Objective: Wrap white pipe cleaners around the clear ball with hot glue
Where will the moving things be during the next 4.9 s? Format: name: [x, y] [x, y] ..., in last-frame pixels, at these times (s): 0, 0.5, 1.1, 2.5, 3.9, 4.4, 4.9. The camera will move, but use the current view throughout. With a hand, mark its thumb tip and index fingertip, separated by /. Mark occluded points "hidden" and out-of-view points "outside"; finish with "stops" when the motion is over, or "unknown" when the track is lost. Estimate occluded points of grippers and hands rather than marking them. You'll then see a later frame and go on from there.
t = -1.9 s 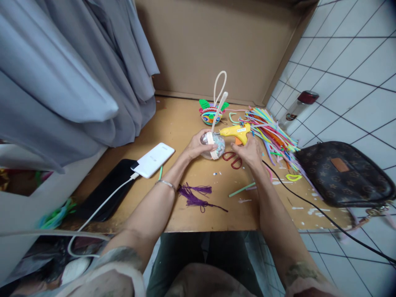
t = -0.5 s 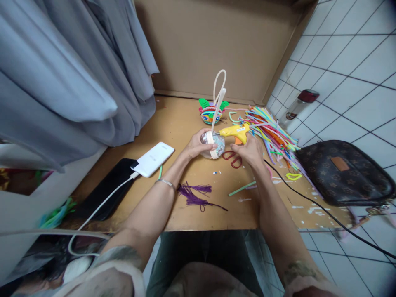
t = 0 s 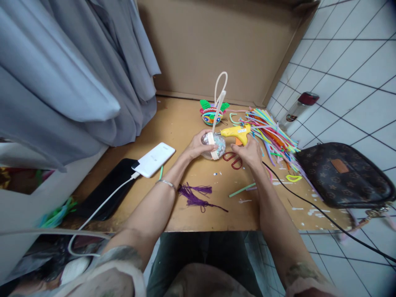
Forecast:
yellow hot glue gun: [238, 132] [238, 132] [238, 132] [238, 132] hidden [238, 135] [240, 144]
white pipe cleaner: [217, 114] [218, 114] [218, 114] [218, 113] [219, 114] [219, 114] [228, 123]

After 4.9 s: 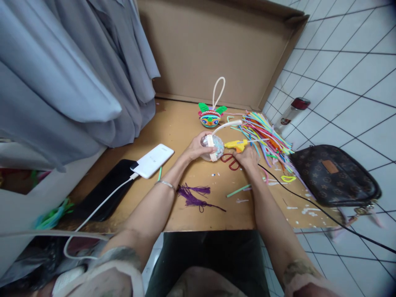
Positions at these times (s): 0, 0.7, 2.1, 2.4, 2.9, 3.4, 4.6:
yellow hot glue gun: [237, 146] [247, 156] [247, 156] [247, 156] [247, 156] [247, 156] [250, 142]
white pipe cleaner: [225, 125] [240, 151] [235, 161] [236, 162] [234, 162] [168, 127] [189, 127]
left hand: [216, 151]/[213, 137] [217, 153]/[216, 138] [219, 149]/[218, 138] [219, 150]/[218, 138] [217, 159]/[219, 138] [205, 146]/[200, 135] [212, 152]/[203, 138]
right hand: [234, 152]/[243, 150] [223, 143]/[219, 143] [220, 148]/[216, 149] [220, 147]/[216, 148] [219, 147]/[216, 148] [244, 139]/[247, 137] [244, 141]/[245, 143]

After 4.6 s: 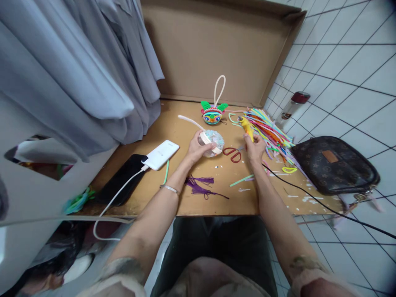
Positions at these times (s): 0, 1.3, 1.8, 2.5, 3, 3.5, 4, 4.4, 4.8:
yellow hot glue gun: [247, 128] [231, 131] stops
white pipe cleaner: [193, 122] [209, 139] stops
left hand: [215, 145]/[206, 133] [217, 151]/[211, 133] [217, 151]/[211, 133] stops
right hand: [245, 134]/[246, 136] [232, 142]/[238, 137] [232, 142]/[237, 139] [231, 141]/[237, 137] [231, 140]/[237, 137] stops

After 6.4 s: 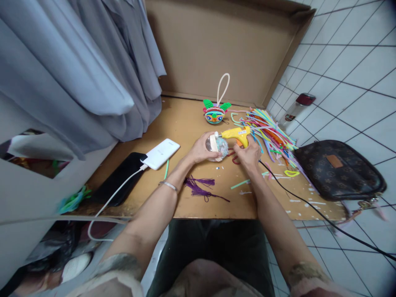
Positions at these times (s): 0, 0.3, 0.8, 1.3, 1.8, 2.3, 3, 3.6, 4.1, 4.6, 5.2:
yellow hot glue gun: [238, 134] [239, 134] [239, 134] [239, 133] [241, 133] [239, 134] [239, 134] [239, 134] [240, 134] [243, 139] [246, 148]
white pipe cleaner: [213, 140] [214, 140] [214, 140] [214, 140] [213, 140] [214, 140] [214, 140] [214, 141] [214, 141] [214, 141] [228, 147]
right hand: [236, 143]/[240, 144] [237, 143]/[241, 143] [238, 144]/[242, 145] [238, 144]/[242, 144] [239, 142]/[243, 141] [237, 144]/[241, 143] [237, 144]/[241, 144] [238, 144]/[241, 144] [238, 144]/[242, 143] [240, 145]/[245, 145] [226, 144]/[230, 132]

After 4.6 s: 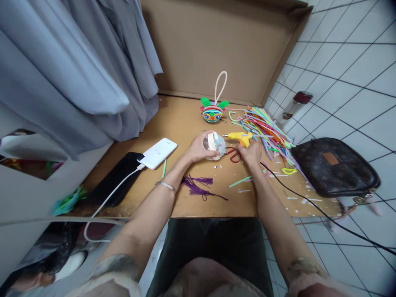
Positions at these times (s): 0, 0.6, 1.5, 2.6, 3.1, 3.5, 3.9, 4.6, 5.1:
yellow hot glue gun: [241, 138] [244, 146] stops
white pipe cleaner: [212, 139] [226, 145] [234, 156] [230, 157] [228, 158] [228, 158] [229, 158] [205, 123] [203, 123]
right hand: [238, 144]/[243, 143] [224, 143]/[228, 131] [221, 147]/[217, 148] [219, 149]/[215, 151] [219, 149]/[215, 150] [218, 149]/[213, 149] [219, 148]/[214, 148] [228, 143]/[227, 136] [209, 152]/[217, 136]

